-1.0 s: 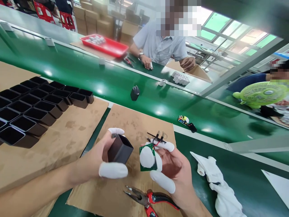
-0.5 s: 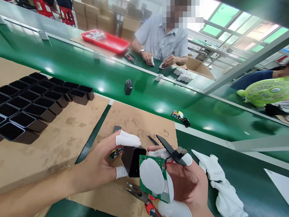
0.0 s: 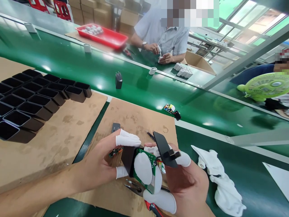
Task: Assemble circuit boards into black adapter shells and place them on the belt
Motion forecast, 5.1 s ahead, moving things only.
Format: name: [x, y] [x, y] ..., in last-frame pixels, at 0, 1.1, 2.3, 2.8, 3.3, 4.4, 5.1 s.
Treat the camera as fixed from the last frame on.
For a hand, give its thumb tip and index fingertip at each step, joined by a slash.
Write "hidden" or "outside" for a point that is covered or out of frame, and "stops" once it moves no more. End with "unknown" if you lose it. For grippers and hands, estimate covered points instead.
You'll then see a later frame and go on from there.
black adapter shell: [130, 160] [129, 160] [130, 159] [129, 159] [129, 158] hidden [111, 103]
green circuit board with white pads and black plug cap: [146, 169] [143, 167] [143, 162] [142, 163] [140, 162] hidden [112, 101]
circuit board with yellow transformer and black plug cap: [170, 109] [170, 109] [170, 109] [170, 109] [170, 109] [170, 109] [78, 66]
left hand: [135, 170]/[143, 144] [139, 173]/[144, 147] [138, 175]/[142, 145] [139, 177]/[144, 147] [136, 174]/[141, 147] unknown
right hand: [138, 197]/[157, 155] [136, 190]/[156, 152] [140, 181]/[158, 151] [138, 180]/[158, 152] [133, 181]/[144, 148] [108, 83]/[111, 81] [96, 80]/[97, 75]

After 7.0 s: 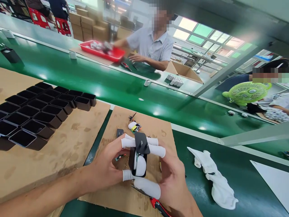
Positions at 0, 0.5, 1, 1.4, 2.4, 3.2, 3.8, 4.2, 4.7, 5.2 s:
black adapter shell: [137, 163] [134, 153] [136, 146] [134, 145] [127, 144] [124, 143] [123, 142] [122, 142] [122, 143] [122, 136]
green circuit board with white pads and black plug cap: [141, 164] [139, 154] [136, 125] [135, 125] [126, 126] [120, 124] [120, 123] [116, 124] [116, 125] [119, 118]
black tweezers: hidden hidden hidden hidden [164, 153] [157, 160] [145, 157] [144, 157] [142, 156] [156, 147]
left hand: [141, 174]/[145, 150] [141, 166]/[139, 141] [139, 165]/[132, 137] [141, 165]/[129, 136] [136, 151]/[121, 137] [132, 149]/[119, 138] [127, 146]/[118, 136] [124, 146]/[116, 133] [126, 144]/[117, 133] [129, 141]/[117, 129]
right hand: [132, 177]/[139, 149] [132, 165]/[146, 141] [149, 142]/[143, 138] [137, 147]/[140, 143] [154, 148]/[151, 145] [149, 153]/[147, 171] [137, 150]/[135, 147] [136, 152]/[128, 151] [135, 151]/[129, 154] [150, 144]/[143, 143]

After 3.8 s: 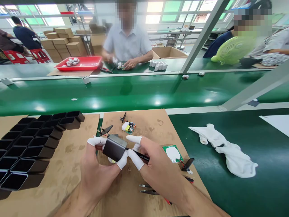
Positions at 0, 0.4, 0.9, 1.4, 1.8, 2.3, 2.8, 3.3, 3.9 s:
black adapter shell: [115, 148] [114, 148] [113, 149] [112, 142] [113, 145] [118, 150] [117, 149] [113, 149] [112, 144]
green circuit board with white pads and black plug cap: [106, 130] [103, 132] [102, 133] [103, 126] [113, 128] [113, 130] [110, 129] [105, 130] [105, 126]
black tweezers: [141, 156] [138, 156] [136, 154] [149, 140] [151, 135] [147, 159] [142, 156] [136, 157] [150, 145]
left hand: [121, 150]/[107, 143] [119, 151]/[105, 142] [118, 149]/[105, 141] [120, 145]/[105, 137] [120, 147]/[109, 138] [123, 153]/[114, 138] [123, 153]/[111, 138] [120, 153]/[109, 137] [119, 149]/[106, 133]
right hand: [132, 151]/[128, 149] [131, 153]/[121, 156] [129, 153]/[122, 158] [143, 140]/[136, 142] [147, 136]/[140, 136] [137, 156]/[141, 168] [134, 155]/[131, 155] [129, 155]/[125, 166] [139, 145]/[138, 149]

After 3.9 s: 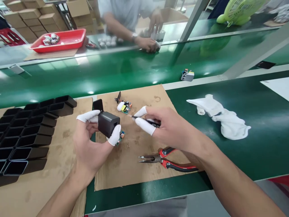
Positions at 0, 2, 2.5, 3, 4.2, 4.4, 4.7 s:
black adapter shell: [108, 124] hidden hidden [131, 178] [124, 178] [124, 176] [125, 184]
green circuit board with white pads and black plug cap: [98, 106] hidden hidden [135, 177] [125, 170] [126, 169] [126, 175]
black tweezers: [150, 122] [157, 104] stops

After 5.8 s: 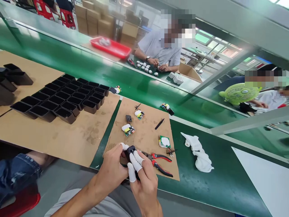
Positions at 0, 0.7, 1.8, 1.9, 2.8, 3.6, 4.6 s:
black adapter shell: [130, 154] [131, 156] [127, 153] [128, 152] [126, 157] [132, 152] [144, 159]
green circuit board with white pads and black plug cap: [131, 150] [134, 151] [130, 149] [130, 149] [127, 155] [134, 151] hidden
left hand: [125, 164]/[128, 160] [125, 164]/[131, 153] [116, 151]/[115, 144] [116, 151]/[115, 145] [124, 157]/[129, 156] [120, 158]/[124, 142] [120, 161]/[124, 145]
right hand: [134, 167]/[130, 157] [135, 163]/[133, 153] [133, 161]/[127, 154] [134, 161]/[128, 154] [131, 163]/[124, 157] [136, 160]/[129, 152] [149, 161]/[146, 153]

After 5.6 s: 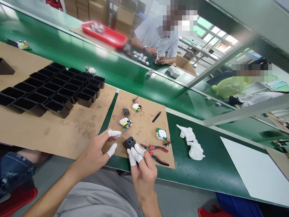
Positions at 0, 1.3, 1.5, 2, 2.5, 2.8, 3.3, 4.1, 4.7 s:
black adapter shell: [129, 145] [130, 147] [131, 147] [128, 147] [130, 147] [129, 147] [128, 146] [141, 149] [126, 162]
green circuit board with white pads and black plug cap: [131, 142] [131, 146] [131, 146] [129, 146] [131, 146] [131, 146] [130, 144] [132, 155] [135, 164]
left hand: [114, 144]/[120, 136] [126, 152]/[129, 139] [127, 152]/[129, 138] [128, 152]/[128, 138] [124, 153]/[127, 139] [111, 152]/[111, 137] [108, 140]/[111, 134] [123, 154]/[120, 135] [128, 171]/[134, 154]
right hand: [133, 156]/[129, 150] [129, 153]/[133, 145] [128, 154]/[137, 145] [143, 148]/[150, 145] [132, 156]/[130, 146] [129, 162]/[129, 150] [129, 154]/[130, 146] [148, 150]/[149, 138] [138, 148]/[135, 149]

